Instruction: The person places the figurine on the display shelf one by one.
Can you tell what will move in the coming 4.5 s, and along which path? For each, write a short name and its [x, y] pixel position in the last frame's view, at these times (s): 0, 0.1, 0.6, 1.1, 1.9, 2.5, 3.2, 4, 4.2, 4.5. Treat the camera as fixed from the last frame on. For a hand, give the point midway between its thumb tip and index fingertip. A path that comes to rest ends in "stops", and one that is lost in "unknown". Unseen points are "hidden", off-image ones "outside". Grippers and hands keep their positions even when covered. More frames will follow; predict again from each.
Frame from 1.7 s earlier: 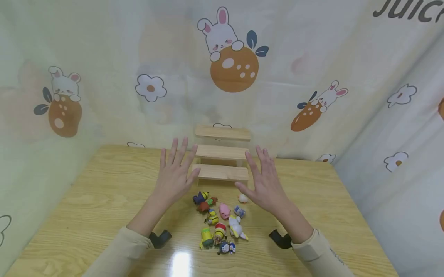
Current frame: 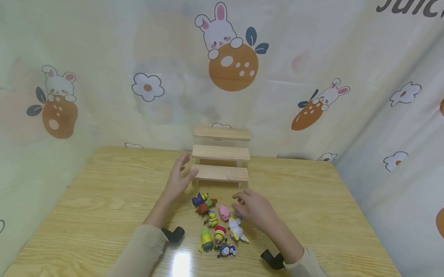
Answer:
white and yellow Pikachu figurine: [236, 229] [236, 229] [236, 229] [236, 229] [236, 229] [240, 223] [240, 216] [240, 215] [240, 214] [242, 208]
left hand: [201, 160] [202, 161] [201, 164] [204, 168] stops
right hand: [240, 200] [241, 206] [245, 234] [244, 235] [243, 231] [246, 224] [245, 214] [245, 215] [245, 213] [247, 208]

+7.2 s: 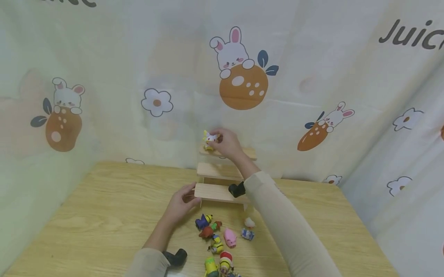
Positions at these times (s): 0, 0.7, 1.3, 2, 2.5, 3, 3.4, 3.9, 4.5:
right hand: [217, 139] [217, 138] [231, 139] [237, 180] [233, 196] [241, 204] [254, 217] stops

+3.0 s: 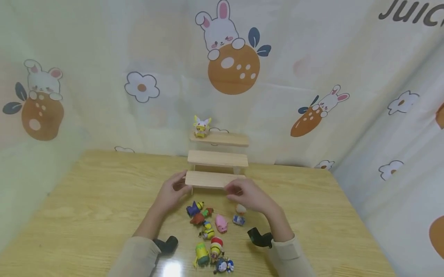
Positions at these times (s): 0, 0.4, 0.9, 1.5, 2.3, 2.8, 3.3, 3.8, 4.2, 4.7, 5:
small round white figurine: [241, 209] [241, 209] [240, 208] [240, 206] [246, 208] [245, 208] [247, 209] [247, 208] [248, 208] [249, 207] [251, 204]
right hand: [233, 192] [246, 205] [250, 204] [249, 206] [254, 200] [251, 205] [253, 205] [252, 205] [253, 206] [254, 205] [257, 200]

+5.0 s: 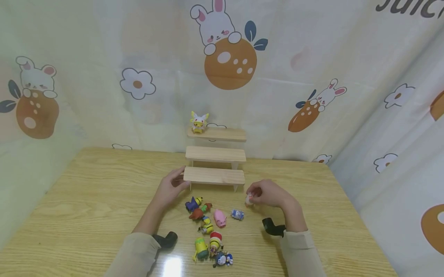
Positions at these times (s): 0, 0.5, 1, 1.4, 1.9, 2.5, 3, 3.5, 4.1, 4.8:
small round white figurine: [249, 199] [256, 178] [246, 153] [226, 132] [213, 127] [212, 130] stops
right hand: [255, 196] [261, 174] [251, 151] [232, 131] [221, 125] [218, 126] [217, 128] [216, 128] [216, 127] [236, 152]

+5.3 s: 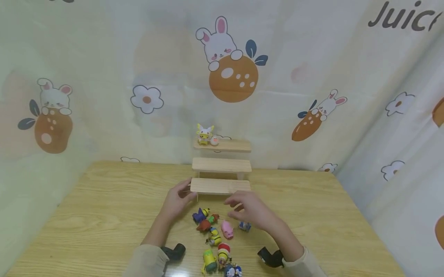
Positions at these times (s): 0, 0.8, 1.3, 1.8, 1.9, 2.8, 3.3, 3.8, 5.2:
pink pig figurine: [228, 229] [227, 229] [228, 229] [227, 229] [227, 229] [237, 209] [234, 164] [229, 144] [224, 141]
right hand: [233, 207] [231, 227] [232, 227] [233, 226] [233, 226] [240, 208] [237, 163] [232, 145] [229, 142]

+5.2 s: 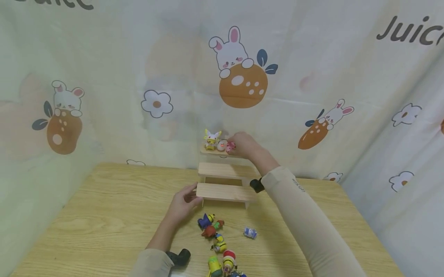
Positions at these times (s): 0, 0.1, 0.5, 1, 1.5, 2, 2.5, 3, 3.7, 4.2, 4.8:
small blue and white figurine: [250, 233] [250, 233] [250, 233] [250, 233] [250, 233] [250, 233] [249, 230] [248, 222] [249, 219] stops
right hand: [235, 147] [236, 147] [235, 146] [240, 147] [239, 189] [252, 217] [255, 227] [253, 220] [252, 216] [253, 216] [255, 218]

